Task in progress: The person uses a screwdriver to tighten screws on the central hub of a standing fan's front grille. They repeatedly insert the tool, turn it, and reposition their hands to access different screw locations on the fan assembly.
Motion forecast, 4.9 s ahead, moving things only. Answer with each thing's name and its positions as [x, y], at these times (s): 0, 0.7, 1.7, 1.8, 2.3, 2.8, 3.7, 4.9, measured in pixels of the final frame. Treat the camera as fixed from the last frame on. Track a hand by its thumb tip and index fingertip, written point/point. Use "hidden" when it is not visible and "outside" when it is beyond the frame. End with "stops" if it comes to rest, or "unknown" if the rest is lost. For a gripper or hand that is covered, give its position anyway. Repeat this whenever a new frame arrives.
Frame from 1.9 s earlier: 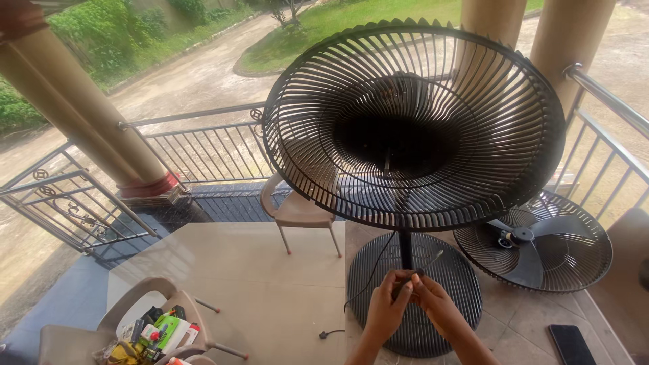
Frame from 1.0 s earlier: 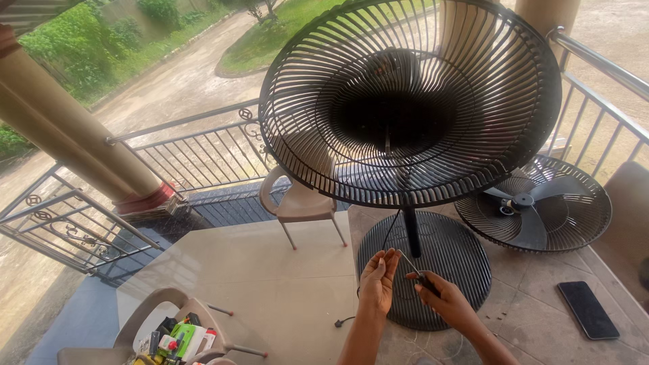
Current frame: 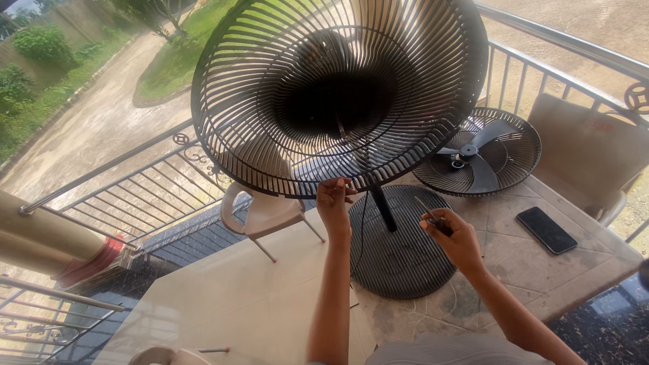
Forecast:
black-handled screwdriver: [434, 217] [472, 126] [461, 131] [459, 132] [463, 129] [436, 166] [360, 166] [373, 131]
black standing fan head with rear grille: [339, 91] [344, 95] [336, 103] [335, 104] [341, 98] stops
left hand: [340, 181]/[341, 182] [269, 216]/[266, 206] [369, 177]/[358, 171] [370, 176]/[363, 173] [366, 192]/[360, 188] [352, 191]/[353, 188] [339, 160]/[342, 146] [253, 173]/[234, 167]
right hand: [425, 224]/[426, 217] [457, 123]/[462, 121] [449, 131]/[455, 131] [449, 133]/[455, 132] [450, 130]/[459, 130] [433, 173]/[435, 162] [355, 167]/[354, 156] [355, 141]/[357, 138]

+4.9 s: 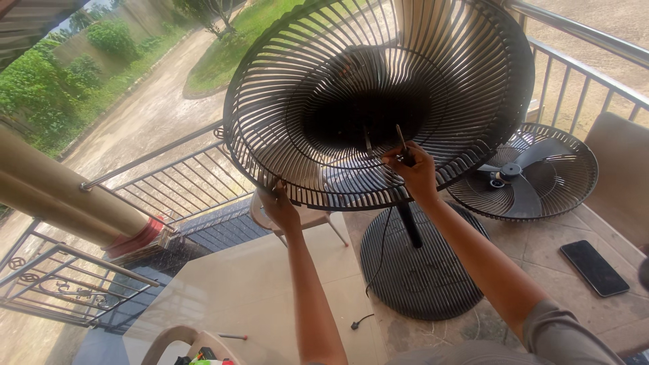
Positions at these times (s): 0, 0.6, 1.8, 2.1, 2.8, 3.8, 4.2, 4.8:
black-handled screwdriver: [405, 149] [408, 127] [402, 126] [411, 136] [402, 155] [395, 151] [398, 155] [398, 157]
left hand: [277, 182]/[259, 174] [295, 203]/[286, 195] [297, 203]/[285, 197] [298, 203]/[285, 197] [313, 206]/[288, 198] [315, 208]/[298, 199] stops
right hand: [385, 159]/[387, 155] [387, 136]/[390, 134] [385, 130]/[394, 134] [408, 146]/[412, 138] [403, 164]/[406, 150] [399, 161]/[406, 153] [396, 162]/[408, 149] [405, 147]/[399, 148]

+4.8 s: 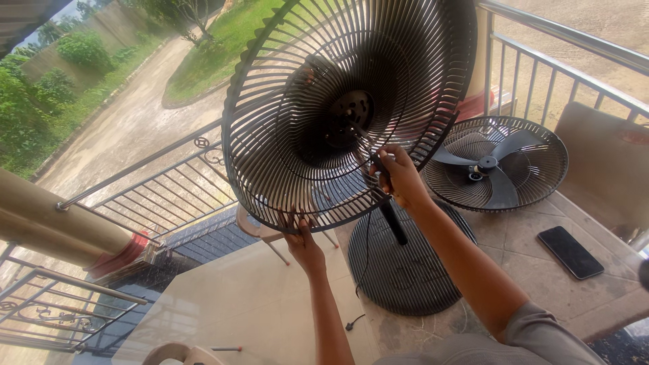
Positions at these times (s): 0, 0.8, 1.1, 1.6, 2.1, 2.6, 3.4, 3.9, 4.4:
left hand: [300, 221]/[281, 211] [302, 221]/[286, 212] [301, 222]/[286, 213] [299, 220]/[285, 213] [309, 222]/[293, 213] [311, 222]/[292, 213] [317, 227]/[294, 214] [318, 226]/[296, 210] [329, 221]/[304, 204]
right hand: [381, 152]/[376, 152] [367, 157]/[373, 152] [370, 160]/[374, 153] [380, 155]/[361, 157] [376, 167]/[387, 159] [383, 171]/[385, 156] [376, 166]/[379, 154] [383, 145]/[374, 152] [377, 159]/[385, 152]

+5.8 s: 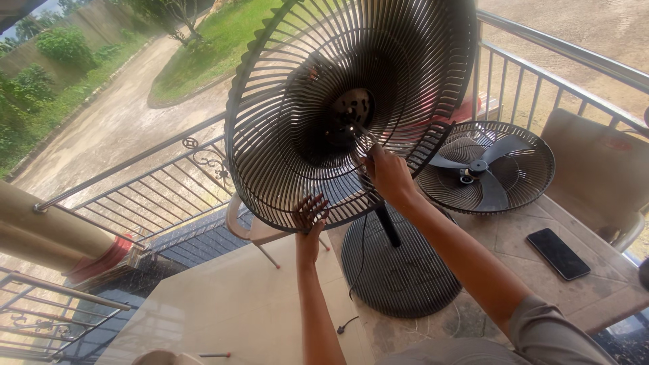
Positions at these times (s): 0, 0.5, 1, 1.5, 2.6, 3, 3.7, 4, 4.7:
black-handled screwdriver: [369, 154] [375, 163] [474, 249] [477, 260] [459, 255] [440, 266] [412, 257] [406, 152] [368, 102]
black standing fan head with rear grille: [349, 109] [351, 112] [331, 118] [322, 111] stops
left hand: [322, 223]/[308, 198] [323, 222]/[308, 197] [326, 219]/[302, 205] [335, 262]/[321, 252] [454, 265]/[448, 260] [428, 277]/[425, 273] [395, 273]/[388, 260] [387, 271]/[384, 260] [370, 287]/[371, 277]
right hand: [364, 157]/[371, 155] [380, 150]/[372, 160] [470, 251]/[465, 251] [475, 267]/[475, 261] [452, 266]/[452, 267] [434, 281]/[429, 278] [404, 271]/[403, 268] [392, 168]/[392, 164] [361, 107]/[362, 102]

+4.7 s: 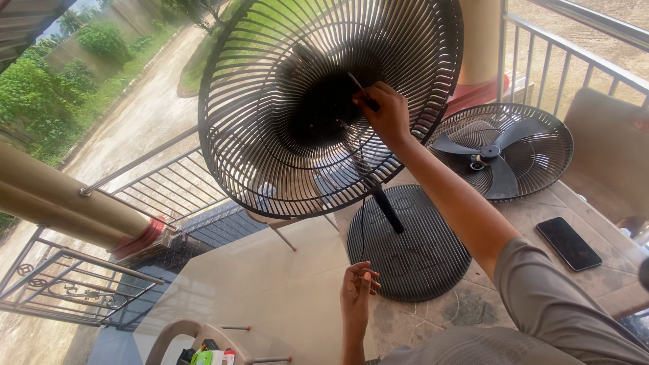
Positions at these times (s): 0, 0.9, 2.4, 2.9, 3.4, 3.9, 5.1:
black-handled screwdriver: [365, 95] [364, 99] [363, 104] [361, 113] [361, 113] [378, 132] [440, 241]
black standing fan head with rear grille: [330, 103] [332, 102] [330, 105] [329, 106] [330, 107] [330, 106] [315, 111]
left hand: [367, 273]/[369, 264] [265, 205]/[226, 214] [214, 46]/[210, 33] [211, 48]/[206, 34] [211, 51]/[206, 35] [214, 49]/[210, 44] [265, 18]/[252, 4]
right hand: [358, 100]/[359, 95] [359, 99]/[362, 92] [353, 103]/[357, 100] [353, 109]/[355, 103] [354, 110]/[354, 102] [364, 130]/[365, 118] [439, 254]/[437, 234]

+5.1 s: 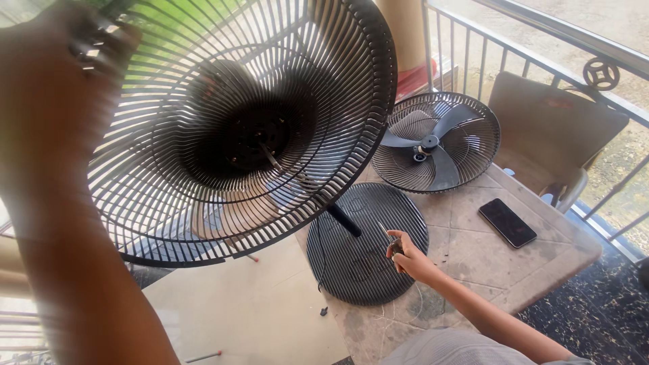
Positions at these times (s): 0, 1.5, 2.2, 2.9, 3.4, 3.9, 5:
black-handled screwdriver: [392, 241] [304, 155] [301, 152] [301, 154] [302, 152] [293, 155] [293, 155]
black standing fan head with rear grille: [243, 127] [237, 139] [237, 140] [234, 141] [236, 140] [236, 140] [234, 133]
left hand: [126, 47]/[107, 29] [107, 30]/[95, 17] [114, 31]/[100, 12] [116, 28]/[99, 4] [121, 23]/[104, 9] [122, 24]/[105, 6] [82, 28]/[89, 12]
right hand: [393, 256]/[389, 235] [311, 171]/[307, 144] [308, 168]/[305, 144] [306, 175]/[309, 156] [311, 168]/[320, 152] [300, 185]/[297, 159] [306, 190]/[319, 179]

